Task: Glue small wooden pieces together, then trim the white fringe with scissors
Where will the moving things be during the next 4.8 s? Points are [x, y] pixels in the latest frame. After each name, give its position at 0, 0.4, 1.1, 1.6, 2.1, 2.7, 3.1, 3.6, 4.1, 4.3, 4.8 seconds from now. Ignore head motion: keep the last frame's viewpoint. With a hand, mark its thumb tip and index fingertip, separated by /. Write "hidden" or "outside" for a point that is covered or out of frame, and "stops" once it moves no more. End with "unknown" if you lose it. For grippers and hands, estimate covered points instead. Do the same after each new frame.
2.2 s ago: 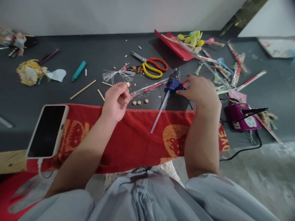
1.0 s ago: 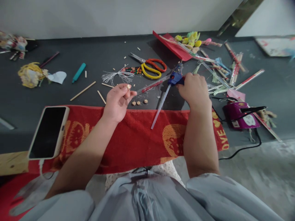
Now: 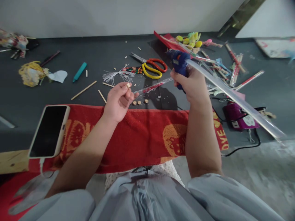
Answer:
blue hot glue gun: [181, 62] [166, 68] [158, 75] [157, 76] [157, 75] [157, 75] [157, 75] [165, 71] [179, 67] [176, 83] [168, 87]
small glued cluster of wooden pieces: [129, 85] [125, 83] [124, 82] [125, 83] [125, 83] [126, 83] [127, 83] [126, 82] [125, 83] [124, 82] [121, 82]
left hand: [130, 83]/[129, 87] [126, 80]/[126, 84] [124, 79]/[125, 84] [126, 80]/[125, 86] [125, 81]/[126, 85] [126, 81]/[126, 85] [126, 83]/[127, 85] [127, 81]/[126, 84] [126, 81]/[126, 84] [125, 81]/[125, 84] [122, 81]/[121, 83]

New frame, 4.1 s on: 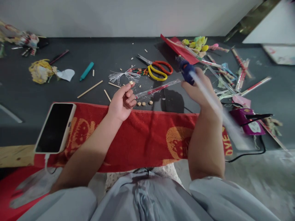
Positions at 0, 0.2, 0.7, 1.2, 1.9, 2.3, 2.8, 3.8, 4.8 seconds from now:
blue hot glue gun: [187, 71] [182, 86] [174, 89] [182, 90] stops
small glued cluster of wooden pieces: [132, 83] [131, 83] [128, 83] [126, 83] [129, 84] [141, 91] [143, 92] [143, 93] [146, 92]
tiny wooden stick piece: [140, 87] [140, 87] [140, 87] [140, 85] [140, 83] [143, 92] [144, 92] [144, 93] hidden
left hand: [133, 82]/[133, 84] [132, 82]/[132, 84] [129, 81]/[128, 84] [126, 83]/[127, 84] [129, 84]/[130, 87] [140, 91]/[138, 94] [143, 92]/[139, 96] [143, 93]/[138, 97] [146, 93]/[144, 93]
right hand: [182, 85]/[182, 77] [189, 95]/[187, 84] [176, 84]/[176, 82] [143, 85]/[140, 87] [143, 84]/[141, 85] [144, 90]/[146, 92] [144, 91]/[146, 93] [142, 94]/[146, 96] [145, 94]/[148, 94]

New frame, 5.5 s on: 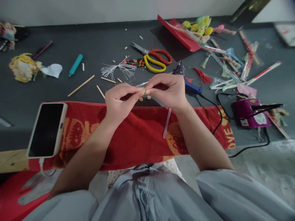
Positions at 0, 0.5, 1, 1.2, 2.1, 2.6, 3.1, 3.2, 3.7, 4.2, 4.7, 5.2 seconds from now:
left hand: [146, 92]/[144, 94] [142, 90]/[142, 90] [143, 93]/[144, 93] [143, 94]/[144, 94] [143, 86]/[141, 89] [146, 91]/[144, 94] [144, 86]/[140, 91] [144, 85]/[138, 92] [145, 84]/[136, 93] [144, 84]/[137, 94] [142, 83]/[139, 91] [143, 85]/[139, 94]
right hand: [142, 94]/[146, 91] [141, 92]/[144, 90] [145, 90]/[146, 93] [146, 90]/[146, 94] [141, 89]/[145, 89] [140, 91]/[146, 93] [141, 88]/[144, 89] [142, 86]/[143, 88] [141, 87]/[136, 88] [141, 91]/[139, 88] [141, 92]/[140, 89] [144, 88]/[141, 88]

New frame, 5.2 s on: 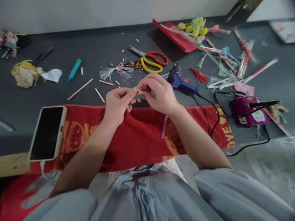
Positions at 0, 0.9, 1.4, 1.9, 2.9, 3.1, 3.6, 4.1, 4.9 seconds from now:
blue hot glue gun: [178, 82] [178, 82] [178, 82] [178, 82] [178, 82] [178, 79] [184, 70] [191, 46] hidden
small glued cluster of wooden pieces: [139, 90] [138, 90] [137, 90] [135, 90] [130, 85] [130, 86] [130, 87] [130, 87] [122, 82]
left hand: [139, 87]/[136, 95] [139, 89]/[135, 94] [137, 89]/[133, 94] [136, 91]/[133, 94] [130, 84]/[128, 91] [130, 85]/[129, 90] [131, 87]/[129, 90] [132, 86]/[130, 90] [121, 79]/[122, 85]
right hand: [140, 90]/[137, 90] [140, 90]/[135, 91] [138, 93]/[135, 90] [151, 84]/[150, 85] [187, 89]/[187, 79] [185, 89]/[185, 79] [183, 83]/[188, 74] [177, 70]/[180, 63] [151, 83]/[156, 91]

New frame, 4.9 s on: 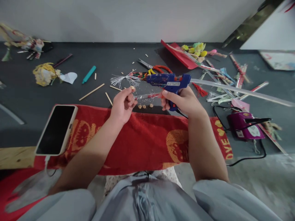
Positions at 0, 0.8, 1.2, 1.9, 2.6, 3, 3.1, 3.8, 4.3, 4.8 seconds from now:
blue hot glue gun: [172, 84] [164, 88] [165, 87] [166, 87] [166, 87] [166, 87] [166, 88] [168, 87] [169, 87] [181, 82]
right hand: [160, 92]/[163, 99] [158, 94]/[160, 107] [158, 95]/[160, 107] [158, 95]/[162, 107] [159, 95]/[162, 107] [159, 95]/[162, 107] [159, 95]/[162, 107] [160, 94]/[164, 105] [161, 95]/[165, 105] [174, 89]/[178, 89]

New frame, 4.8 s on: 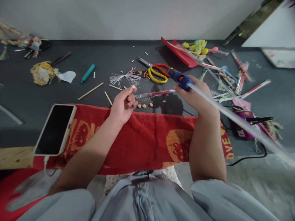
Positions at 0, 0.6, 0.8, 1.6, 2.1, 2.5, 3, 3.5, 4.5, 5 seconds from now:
blue hot glue gun: [182, 80] [178, 90] [173, 88] [186, 97] stops
small glued cluster of wooden pieces: [134, 87] [134, 88] [132, 87] [133, 88] [132, 88] [133, 87] [139, 91] [140, 90] [142, 91] [143, 93]
left hand: [134, 85]/[135, 90] [132, 87]/[135, 90] [132, 87]/[134, 90] [132, 88]/[134, 91] [132, 88]/[134, 91] [132, 88]/[134, 91] [138, 91]/[140, 94] [140, 90]/[139, 93] [142, 91]/[141, 94] [145, 92]/[143, 97]
right hand: [174, 88]/[179, 88] [188, 98]/[187, 88] [183, 86]/[181, 83] [150, 77]/[152, 76] [152, 78]/[153, 76] [148, 78]/[148, 80] [151, 97]/[156, 94] [146, 97]/[152, 88] [147, 95]/[155, 85] [147, 97]/[151, 90]

